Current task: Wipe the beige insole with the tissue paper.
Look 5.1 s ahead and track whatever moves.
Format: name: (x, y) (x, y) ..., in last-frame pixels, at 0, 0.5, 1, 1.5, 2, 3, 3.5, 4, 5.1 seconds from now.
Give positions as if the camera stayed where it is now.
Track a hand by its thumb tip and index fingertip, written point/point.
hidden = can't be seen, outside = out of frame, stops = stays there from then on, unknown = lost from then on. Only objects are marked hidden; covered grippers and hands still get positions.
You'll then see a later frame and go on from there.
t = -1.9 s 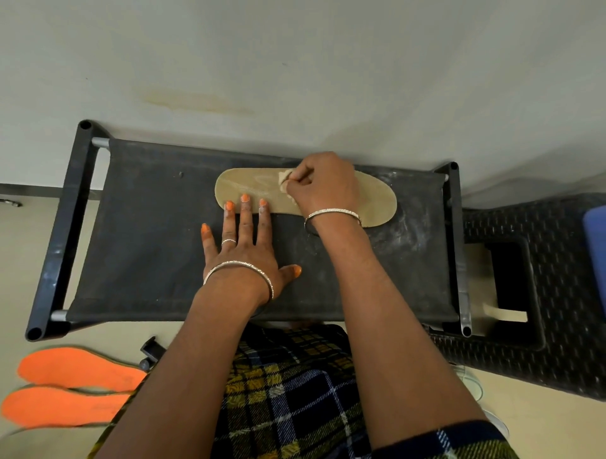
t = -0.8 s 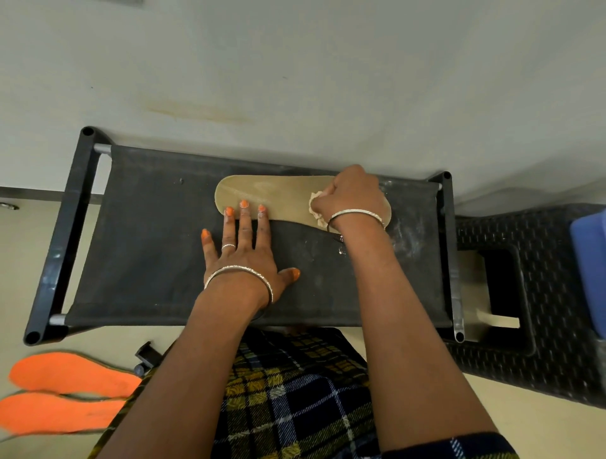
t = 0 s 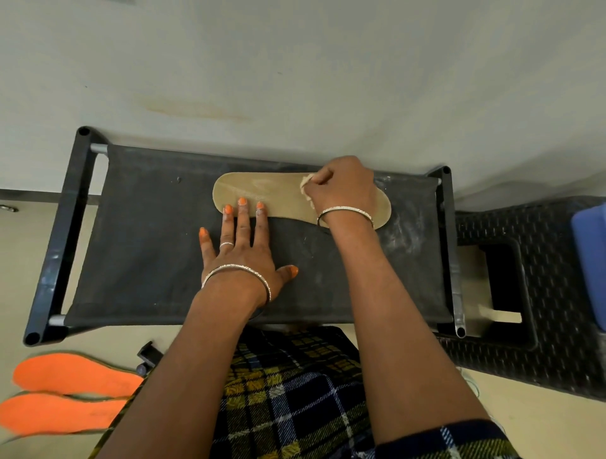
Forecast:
crumpled tissue paper: (308, 187) (317, 184) (320, 202) (323, 218) (309, 178) (323, 175) (304, 171) (295, 181) (341, 200)
left hand: (294, 263)/(259, 201) (293, 263)/(258, 200) (292, 262)/(255, 200) (292, 262)/(255, 200) (292, 262)/(256, 199) (291, 260)/(255, 199) (293, 260)/(256, 198) (294, 258)/(255, 199) (314, 227)/(285, 175)
right hand: (313, 181)/(310, 185) (332, 176)/(326, 176) (329, 188)/(340, 184) (320, 213)/(336, 200) (317, 178)/(311, 178) (334, 172)/(334, 173) (320, 168)/(312, 173) (313, 175)/(307, 170) (342, 192)/(350, 190)

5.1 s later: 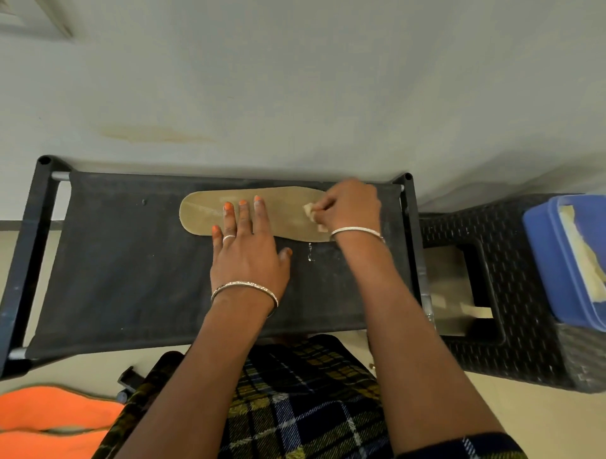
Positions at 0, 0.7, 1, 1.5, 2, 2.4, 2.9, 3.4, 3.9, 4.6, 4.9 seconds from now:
beige insole: (273, 212) (271, 211) (281, 220) (351, 341) (260, 328) (257, 268) (244, 261) (242, 259) stops
crumpled tissue paper: (312, 213) (367, 165) (391, 163) (447, 252) (380, 274) (351, 240) (318, 243) (312, 235) (271, 256) (275, 255) (284, 246)
left hand: (285, 241)/(254, 192) (322, 243)/(313, 230) (328, 252)/(334, 241) (336, 367)/(354, 349) (216, 289)/(238, 288) (211, 247)/(207, 230) (318, 337)/(284, 269) (307, 332)/(281, 264) stops
right hand: (313, 205)/(320, 203) (372, 166)/(375, 162) (394, 167)/(398, 162) (456, 266)/(450, 241) (380, 291)/(388, 276) (354, 242)/(363, 233) (323, 245)/(318, 239) (321, 237)/(315, 236) (281, 263)/(276, 260) (284, 264)/(279, 261) (291, 251)/(283, 248)

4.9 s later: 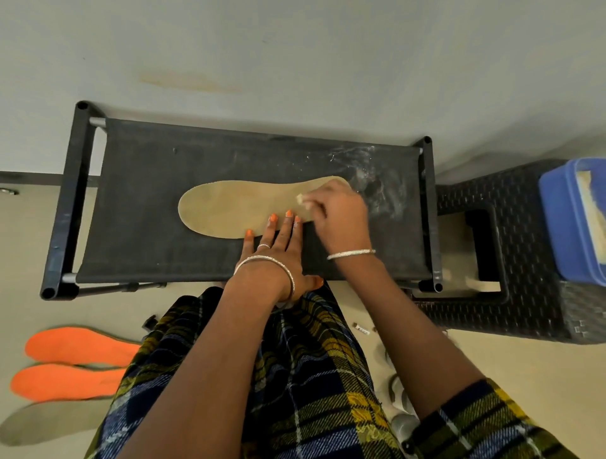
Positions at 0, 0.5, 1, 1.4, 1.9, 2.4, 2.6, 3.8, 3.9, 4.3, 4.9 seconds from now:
crumpled tissue paper: (303, 200) (309, 198) (333, 186) (323, 197) (309, 213) (344, 196) (315, 215) (327, 189) (331, 185) (314, 193) (335, 189)
left hand: (321, 276)/(298, 215) (320, 274)/(299, 215) (320, 273)/(299, 215) (321, 272)/(300, 214) (323, 273)/(301, 214) (325, 278)/(308, 217) stops
right hand: (310, 205)/(303, 202) (319, 202)/(310, 200) (341, 191)/(333, 187) (334, 204)/(325, 198) (324, 219)/(315, 215) (355, 200)/(348, 194) (323, 220)/(316, 214) (339, 196)/(333, 192) (343, 193)/(336, 188) (326, 195)/(317, 194) (339, 191)/(332, 186)

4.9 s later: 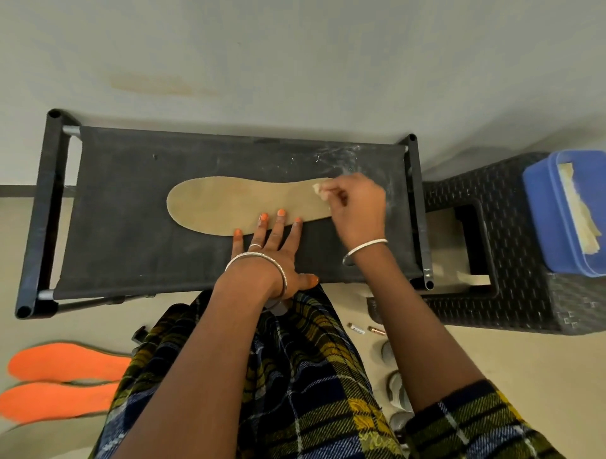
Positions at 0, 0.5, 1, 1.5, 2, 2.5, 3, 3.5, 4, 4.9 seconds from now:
crumpled tissue paper: (321, 190) (303, 198) (309, 192) (319, 184) (316, 189) (310, 214) (314, 211) (330, 200) (329, 211) (311, 213)
right hand: (325, 192)/(319, 187) (304, 206)/(305, 196) (324, 208)/(316, 202) (337, 197)/(329, 194) (330, 207)/(320, 200) (325, 230)/(315, 221) (331, 226)/(322, 219) (345, 213)/(337, 207) (345, 226)/(334, 218) (326, 220)/(316, 214)

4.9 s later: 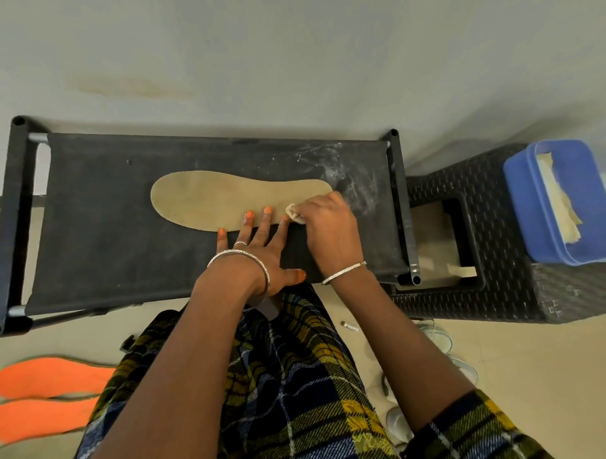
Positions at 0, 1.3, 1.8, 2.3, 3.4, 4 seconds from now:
crumpled tissue paper: (294, 213) (296, 194) (281, 205) (256, 211) (319, 184) (319, 187)
left hand: (303, 272)/(286, 216) (303, 271)/(286, 216) (294, 278)/(279, 221) (278, 289)/(263, 229) (293, 278)/(271, 216) (294, 276)/(271, 216)
right hand: (309, 219)/(299, 213) (309, 202)/(301, 197) (296, 216)/(285, 208) (272, 225)/(262, 216) (334, 191)/(328, 188) (332, 197)/(323, 191)

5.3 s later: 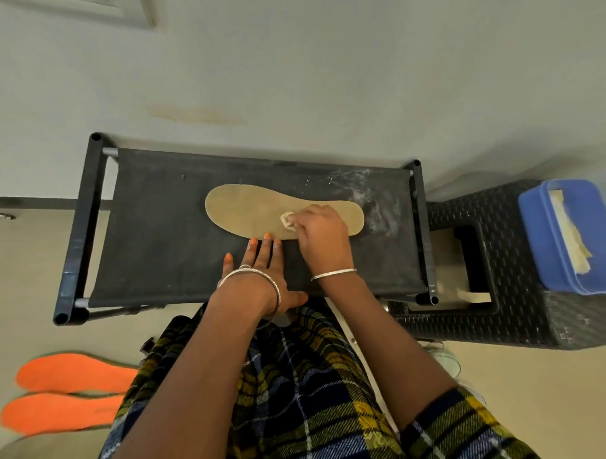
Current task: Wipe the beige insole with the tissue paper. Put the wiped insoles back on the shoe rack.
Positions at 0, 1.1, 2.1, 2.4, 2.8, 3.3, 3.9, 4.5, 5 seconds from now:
beige insole: (279, 212) (280, 213) (280, 211) (285, 211) (255, 343) hidden outside outside outside
crumpled tissue paper: (288, 221) (313, 210) (400, 224) (414, 236) (415, 283) hidden outside outside outside
left hand: (304, 292)/(277, 238) (314, 285)/(290, 230) (326, 241)/(324, 233) (332, 235)/(330, 230) (224, 363)/(257, 340) unknown
right hand: (301, 232)/(294, 226) (326, 225)/(317, 218) (401, 228)/(405, 219) (415, 245)/(420, 231) (417, 303)/(418, 275) unknown

